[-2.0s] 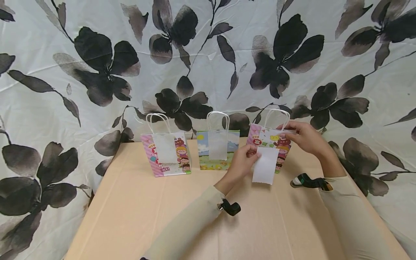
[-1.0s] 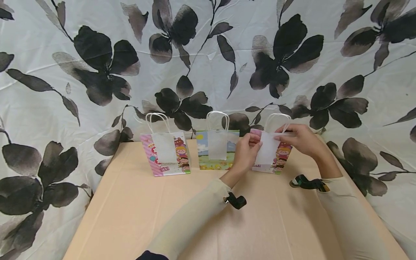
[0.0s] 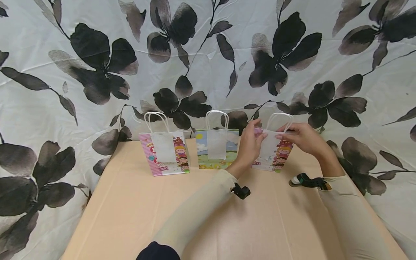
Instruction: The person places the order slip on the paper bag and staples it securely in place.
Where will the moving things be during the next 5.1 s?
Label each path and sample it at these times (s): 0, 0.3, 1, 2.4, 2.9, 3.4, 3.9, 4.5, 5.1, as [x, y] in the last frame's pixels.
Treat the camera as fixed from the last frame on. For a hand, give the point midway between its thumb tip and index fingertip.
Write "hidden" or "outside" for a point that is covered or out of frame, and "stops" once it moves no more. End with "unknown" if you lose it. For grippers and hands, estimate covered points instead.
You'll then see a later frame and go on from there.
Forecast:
small white stapler: [294, 181] [294, 181] [294, 181] [294, 181] [299, 182] [302, 168] [313, 134] [300, 124] [293, 121]
left hand: [263, 127] [264, 130] [267, 134] stops
right hand: [278, 136] [278, 137] [279, 138] [298, 176] [299, 182] [302, 171] [315, 132] [304, 118] [298, 114]

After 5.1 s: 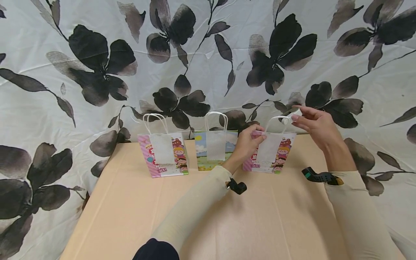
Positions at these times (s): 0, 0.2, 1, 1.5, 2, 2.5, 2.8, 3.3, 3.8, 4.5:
small white stapler: [291, 118] [284, 122] [275, 126] [274, 126] [275, 125] [274, 128] [274, 129] [273, 131] [275, 128] [275, 126]
right hand: [295, 112] [289, 116] [279, 120] [279, 118] [277, 123] [275, 125] [273, 130] [271, 134] [274, 131] [273, 128]

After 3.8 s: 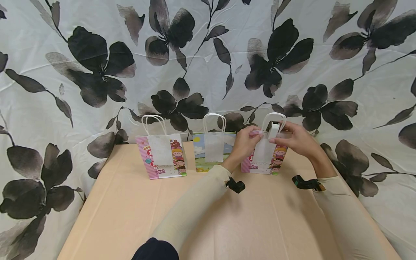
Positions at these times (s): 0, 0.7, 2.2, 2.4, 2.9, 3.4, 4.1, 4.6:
small white stapler: [273, 131] [273, 129] [276, 130] [276, 128] [279, 123] [288, 122] [307, 133] [301, 153]
right hand: [272, 135] [271, 131] [273, 131] [273, 129] [276, 121] [286, 123] [306, 134] [300, 155]

